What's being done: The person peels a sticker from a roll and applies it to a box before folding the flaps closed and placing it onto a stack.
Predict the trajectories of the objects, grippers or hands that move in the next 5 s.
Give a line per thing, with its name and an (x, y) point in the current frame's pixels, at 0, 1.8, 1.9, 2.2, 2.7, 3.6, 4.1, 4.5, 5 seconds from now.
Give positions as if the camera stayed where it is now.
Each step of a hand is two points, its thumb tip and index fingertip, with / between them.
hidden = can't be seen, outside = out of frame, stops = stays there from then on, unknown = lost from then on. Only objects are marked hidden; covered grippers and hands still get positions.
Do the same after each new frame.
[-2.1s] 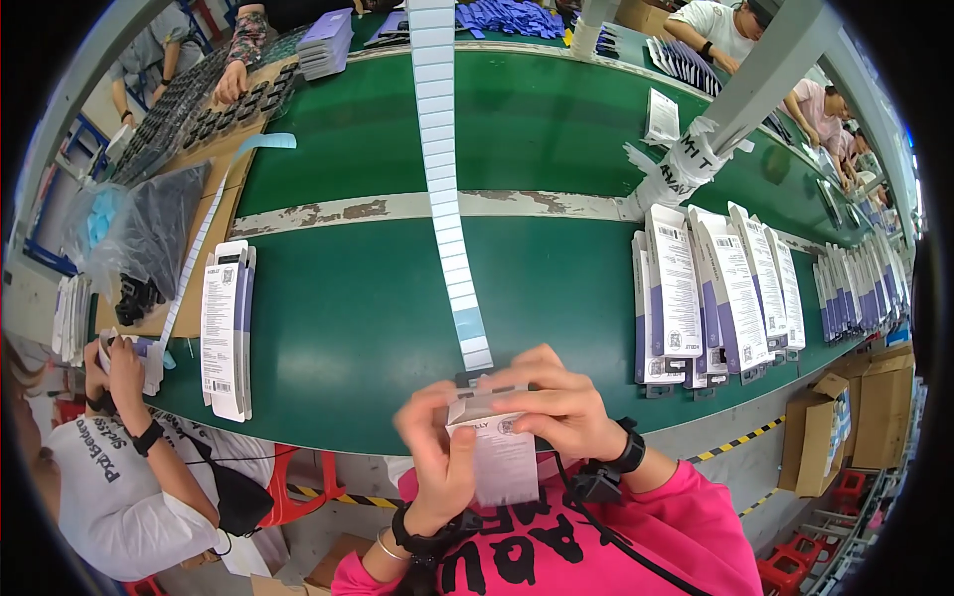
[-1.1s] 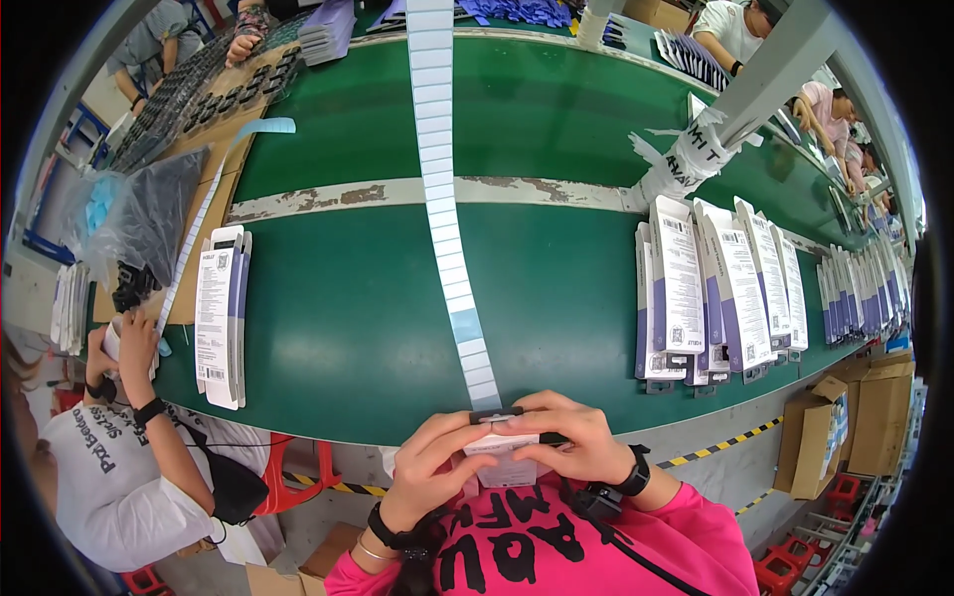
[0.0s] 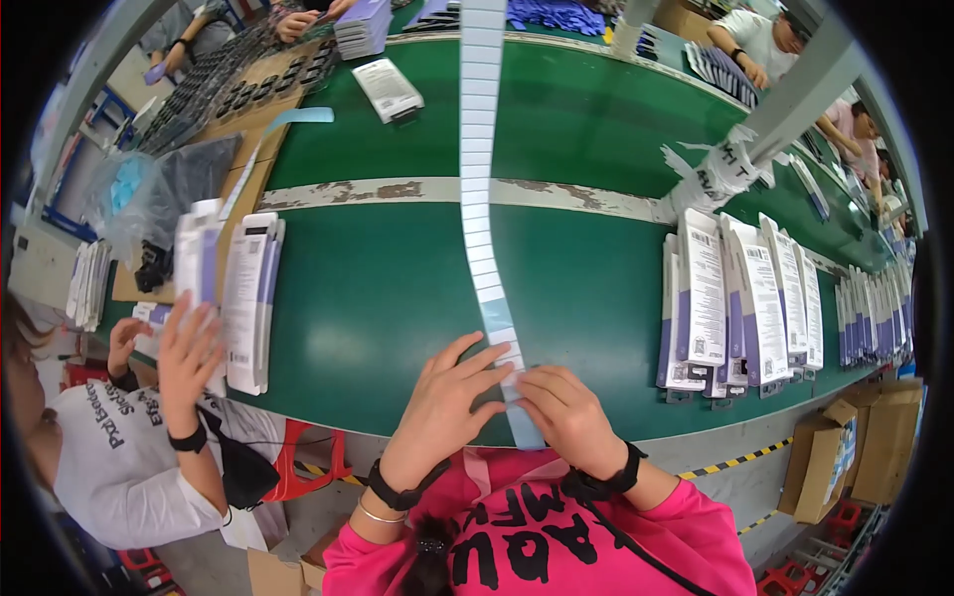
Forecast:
white and purple box: hidden (513, 442) (514, 441) (523, 449) (524, 457) (729, 305) (702, 278) stops
white and purple box: hidden (249, 301) (249, 301) (249, 301) (249, 301) (254, 282) (250, 287) (378, 403) (496, 389)
long blue strip of white stickers: (475, 216) (495, 199) (495, 199) (495, 199) (495, 199) (495, 199) (495, 199) (486, 206) (502, 201)
left hand: (500, 408)/(510, 368) (498, 440)/(474, 403) (493, 435)/(475, 402) (496, 425)/(492, 400) (497, 430)/(491, 416) (258, 282)/(223, 244) (261, 285)/(226, 245) (315, 376)/(371, 324) (486, 360)/(477, 330)
right hand: (528, 408)/(522, 388) (529, 429)/(525, 400) (529, 425)/(525, 398) (541, 435)/(545, 403) (531, 421)/(554, 406) (736, 399)/(760, 369) (666, 345)/(687, 314) (524, 392)/(515, 361) (564, 408)/(567, 397)

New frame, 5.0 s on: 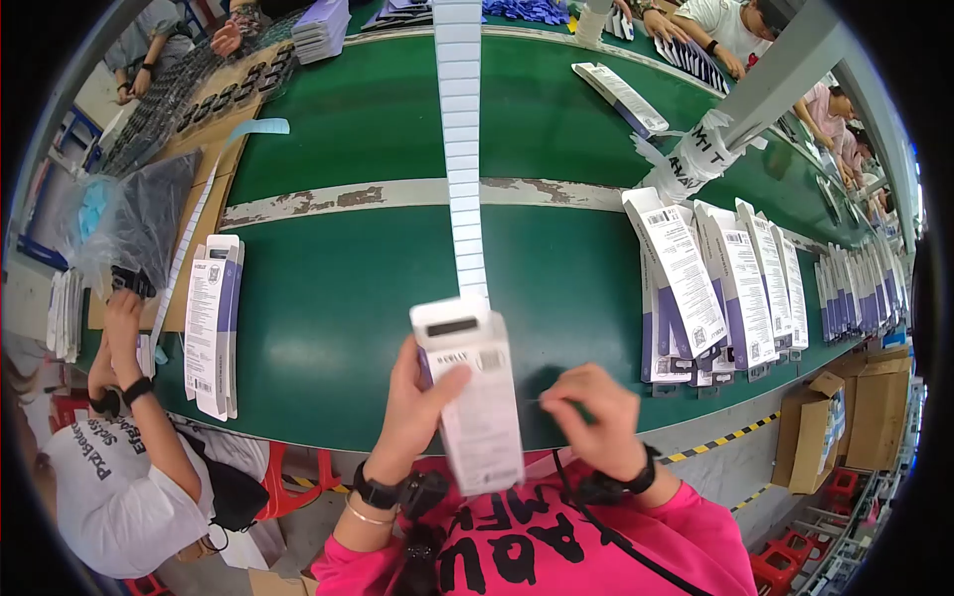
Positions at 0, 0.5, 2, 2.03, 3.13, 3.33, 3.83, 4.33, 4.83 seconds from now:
white and purple box: (471, 396) (486, 430) (513, 464) (513, 464) (343, 95) stops
white and purple box: (210, 326) (210, 326) (210, 326) (210, 326) (210, 326) (210, 326) (225, 303) (402, 392) (453, 435)
long blue strip of white stickers: (464, 206) (464, 206) (464, 206) (464, 206) (435, 206) (431, 206) (453, 210) (454, 196) (454, 196)
left hand: (460, 367)/(449, 336) (501, 456)/(469, 383) (483, 433)/(480, 413) (489, 437)/(484, 415) (461, 367)/(468, 328) (447, 356)/(442, 312) (233, 299)/(186, 265) (439, 438)/(336, 334) (468, 448)/(440, 383)
right hand: (544, 409)/(545, 398) (505, 408)/(490, 362) (519, 413)/(547, 393) (523, 417)/(548, 402) (501, 371)/(488, 349) (517, 385)/(512, 376) (505, 397)/(500, 389) (472, 423)/(498, 389) (473, 361)/(518, 338)

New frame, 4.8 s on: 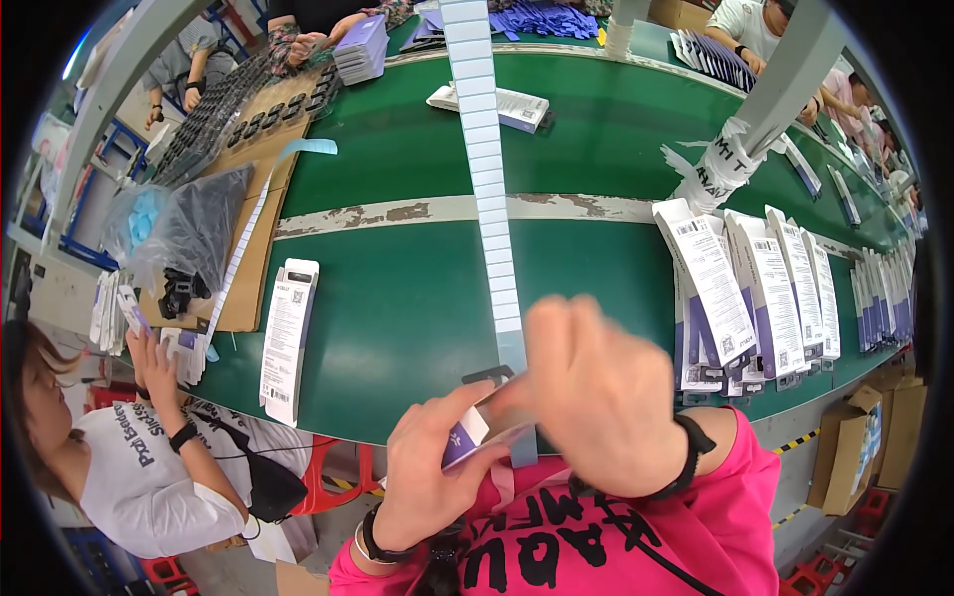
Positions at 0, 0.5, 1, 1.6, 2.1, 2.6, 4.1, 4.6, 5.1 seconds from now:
white and purple box: (708, 282) (708, 282) (708, 282) (708, 282) (708, 282) (708, 282) (731, 289) stops
white and purple box: (484, 429) (507, 435) (528, 454) (527, 466) (665, 324) (765, 278) (771, 290) stops
white and purple box: hidden hidden (270, 331) (270, 331) (266, 305) (266, 300) (429, 429) (440, 423) (492, 396)
left hand: (499, 445)/(474, 381) (491, 428)/(471, 391) (507, 427)/(505, 410) (514, 453)/(506, 432) (276, 322)/(241, 279) (276, 318)/(245, 278) (404, 414)/(417, 366) (403, 377)/(445, 348) (459, 329)/(502, 313)
right hand: (505, 361)/(544, 339) (520, 421)/(507, 392) (536, 423)/(552, 401) (543, 444)/(548, 430) (727, 385)/(749, 351) (766, 341)/(796, 302) (703, 400)/(693, 370) (547, 396)/(536, 364) (533, 412)/(521, 389)

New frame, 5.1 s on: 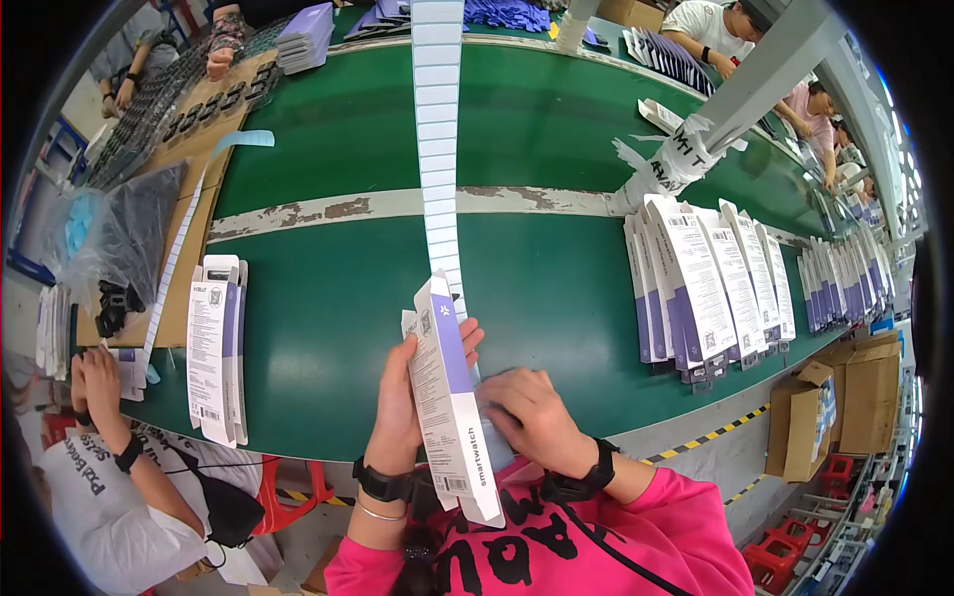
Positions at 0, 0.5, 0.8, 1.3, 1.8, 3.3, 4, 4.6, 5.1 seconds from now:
white and purple box: (452, 402) (442, 406) (471, 396) (487, 437) (481, 440) (524, 364) (645, 135) stops
white and purple box: (215, 350) (215, 350) (215, 350) (215, 350) (215, 350) (215, 350) (358, 385) (425, 405) (488, 421)
long blue strip of white stickers: (440, 216) (434, 218) (439, 214) (439, 214) (439, 214) (439, 214) (437, 215) (468, 215) (442, 215)
left hand: (410, 332)/(452, 313) (401, 332)/(446, 332) (460, 392)/(415, 333) (484, 456)/(468, 385) (451, 423)/(442, 393) (335, 366)/(307, 328) (238, 348)/(355, 296) unknown
right hand: (492, 414)/(479, 392) (490, 423)/(478, 408) (564, 418)/(564, 404) (505, 370)/(528, 336) (503, 422)/(485, 399) (612, 315)/(606, 287) (489, 385)/(476, 359) (512, 431)/(500, 412) (565, 414)/(552, 376)

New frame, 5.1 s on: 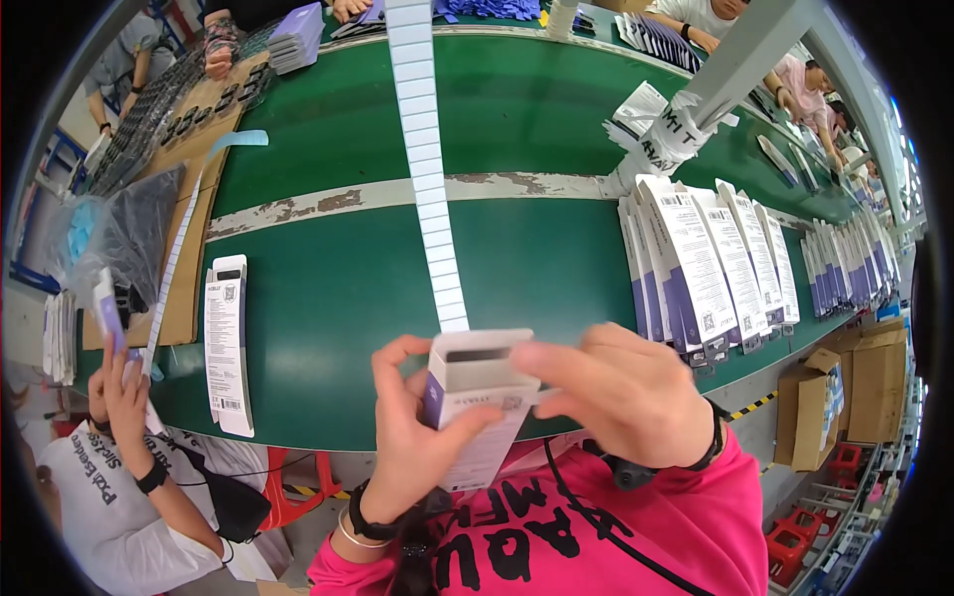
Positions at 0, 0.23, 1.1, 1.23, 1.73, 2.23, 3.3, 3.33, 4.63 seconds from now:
white and purple box: (477, 405) (472, 427) (487, 438) (498, 439) (504, 448) (496, 456) (336, 128) stops
white and purple box: hidden hidden (213, 335) (213, 335) (213, 335) (213, 335) (213, 335) (213, 335) (467, 429)
long blue strip of white stickers: (429, 201) (429, 201) (429, 201) (429, 201) (429, 201) (429, 201) (411, 199) (406, 199) (423, 203)
left hand: (486, 397)/(436, 340) (505, 430)/(454, 365) (467, 413)/(448, 387) (478, 417)/(460, 389) (474, 414)/(468, 406) (478, 444)/(466, 423) (415, 335)/(433, 314) (409, 332)/(425, 311) (489, 441)/(413, 377)
right hand: (557, 398)/(540, 358) (498, 409)/(461, 344) (510, 407)/(498, 389) (521, 400)/(514, 375) (509, 398)/(510, 379) (519, 431)/(516, 427) (497, 378)/(490, 371) (500, 382)/(494, 376) (466, 381)/(505, 344)

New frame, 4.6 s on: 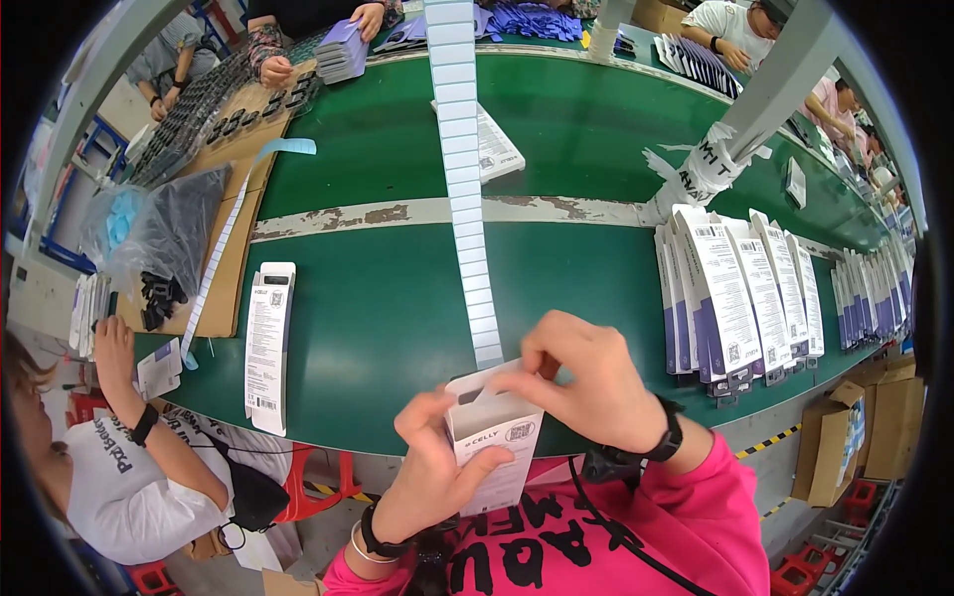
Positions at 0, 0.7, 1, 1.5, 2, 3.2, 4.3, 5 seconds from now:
white and purple box: (493, 440) (517, 453) (519, 461) (511, 467) (774, 277) stops
white and purple box: (268, 349) (268, 349) (268, 349) (268, 349) (259, 329) (508, 400) (513, 458) (523, 467)
left hand: (512, 454)/(447, 388) (499, 424)/(496, 410) (499, 428)/(494, 417) (497, 453)/(490, 434) (291, 331)/(245, 293) (519, 417)/(485, 340) (479, 416)/(482, 398) (501, 418)/(497, 409)
right hand: (496, 396)/(535, 363) (537, 423)/(546, 396) (531, 419)/(549, 401) (546, 449)/(542, 449) (760, 380)/(777, 352) (577, 411)/(533, 370) (538, 414)/(524, 398) (535, 415)/(555, 383)

